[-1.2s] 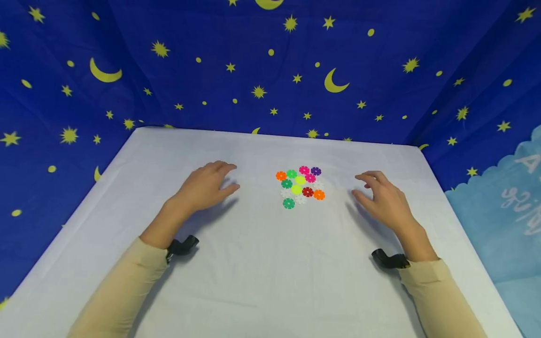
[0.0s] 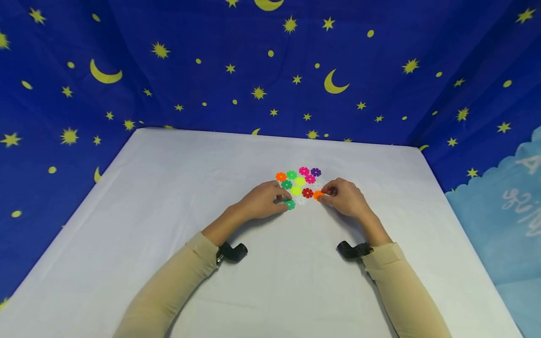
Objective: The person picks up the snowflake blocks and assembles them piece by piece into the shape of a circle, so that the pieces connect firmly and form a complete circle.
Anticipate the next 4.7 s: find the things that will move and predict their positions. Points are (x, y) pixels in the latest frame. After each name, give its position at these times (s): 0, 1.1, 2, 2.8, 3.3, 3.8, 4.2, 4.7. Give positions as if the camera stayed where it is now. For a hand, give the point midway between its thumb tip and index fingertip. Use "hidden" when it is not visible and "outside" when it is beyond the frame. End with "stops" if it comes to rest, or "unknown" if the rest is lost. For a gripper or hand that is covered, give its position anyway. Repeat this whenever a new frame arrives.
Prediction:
orange snowflake block: (319, 194) (319, 196) (307, 195) (301, 199) (298, 202) (296, 203) (295, 203) (292, 206)
right hand: (320, 195) (317, 197) (306, 196) (299, 201) (297, 204) (295, 207) stops

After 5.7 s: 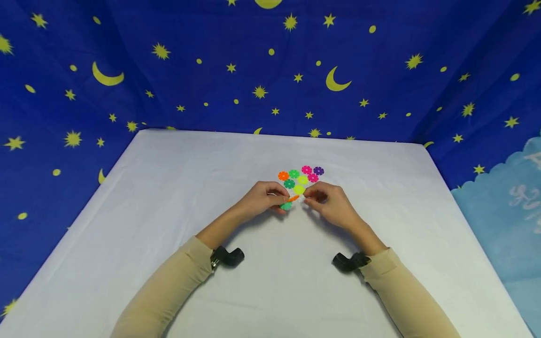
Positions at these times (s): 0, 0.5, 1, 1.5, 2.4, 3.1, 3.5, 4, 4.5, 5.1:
green snowflake block: (287, 205) (286, 206) (286, 206) (286, 206) (287, 208) (287, 209) (286, 210) (286, 211) (285, 213) (283, 217)
white snowflake block: hidden hidden (307, 202) (310, 203) (306, 200) (304, 202) (303, 203) (303, 203) (299, 201) (296, 202)

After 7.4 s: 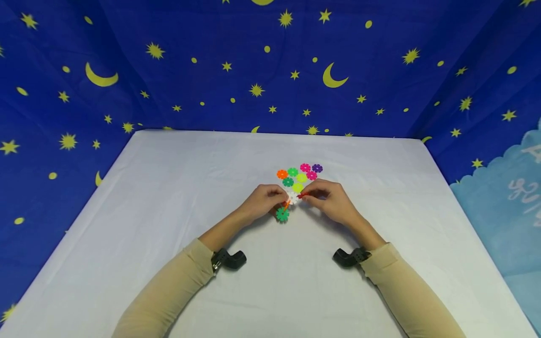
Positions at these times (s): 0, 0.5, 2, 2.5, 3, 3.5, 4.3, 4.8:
green snowflake block: (281, 215) (281, 216) (286, 223) (292, 223) (292, 222) (292, 223) (289, 223) (287, 221)
right hand: (301, 198) (299, 200) (299, 201) (302, 195) (321, 181) (319, 185) stops

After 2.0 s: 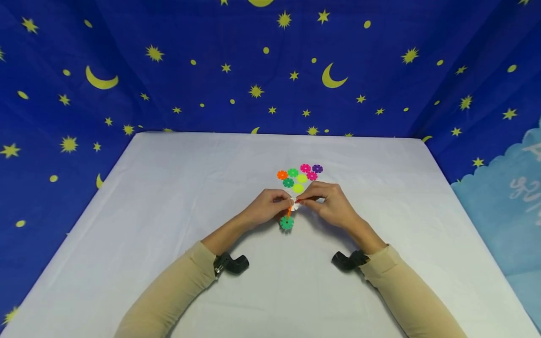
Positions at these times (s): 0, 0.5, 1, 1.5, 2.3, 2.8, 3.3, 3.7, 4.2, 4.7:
green snowflake block: (287, 223) (292, 224) (292, 222) (292, 223) (289, 224) (287, 222) (285, 218) (281, 202) (275, 177) (274, 180)
orange snowflake block: (289, 212) (293, 213) (292, 211) (293, 213) (291, 213) (289, 211) (287, 207) (285, 192) (278, 167) (279, 172)
white snowflake block: (294, 205) (296, 204) (294, 203) (294, 205) (294, 205) (292, 203) (290, 199) (290, 184) (283, 158) (284, 161)
red snowflake block: (301, 200) (302, 199) (300, 196) (300, 197) (300, 198) (299, 197) (297, 193) (300, 180) (294, 154) (294, 157)
white snowflake block: hidden hidden (323, 185) (323, 185) (323, 188) (319, 190) (316, 189) (312, 177) (316, 159) (312, 158)
left hand: (291, 204) (292, 205) (292, 204) (292, 205) (291, 205) (289, 203) (288, 199) (289, 182) (282, 154) (283, 157)
right hand: (299, 201) (302, 196) (321, 181) (319, 185) (321, 188) (319, 188) (316, 186) (313, 174) (315, 157) (312, 154)

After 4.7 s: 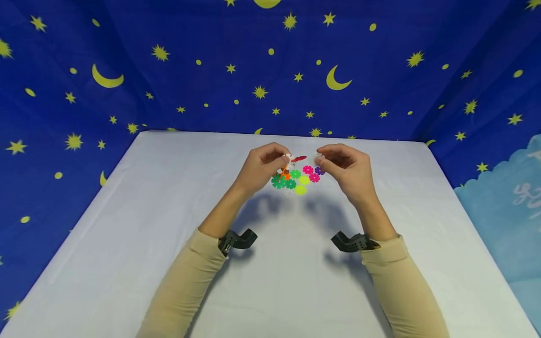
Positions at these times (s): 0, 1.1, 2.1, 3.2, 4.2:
green snowflake block: (278, 181) (271, 179) (277, 182) (282, 193) (281, 202)
orange snowflake block: (283, 173) hidden hidden hidden (281, 192)
white snowflake block: (288, 162) (287, 162) (288, 163) hidden (285, 181)
red snowflake block: (298, 159) (297, 164) (298, 164) (299, 169) (292, 173)
white snowflake block: (316, 160) (311, 168) (309, 167) (308, 167) (300, 167)
right hand: (316, 156) (310, 163) stops

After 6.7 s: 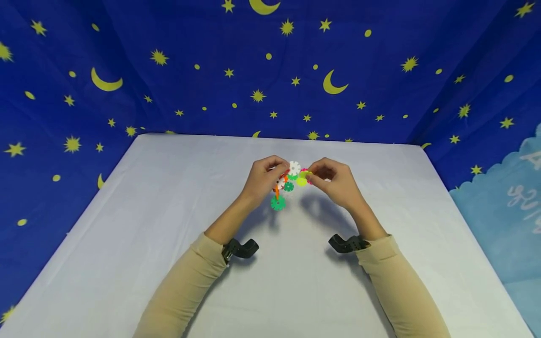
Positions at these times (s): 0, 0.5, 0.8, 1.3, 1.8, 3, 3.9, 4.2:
yellow snowflake block: (306, 174) (306, 171) (305, 171) (302, 171) (298, 172) (299, 172) (293, 168) (294, 169)
right hand: (306, 175) (308, 173) (307, 173) (304, 174) (303, 175) (298, 173) (288, 194) (288, 196)

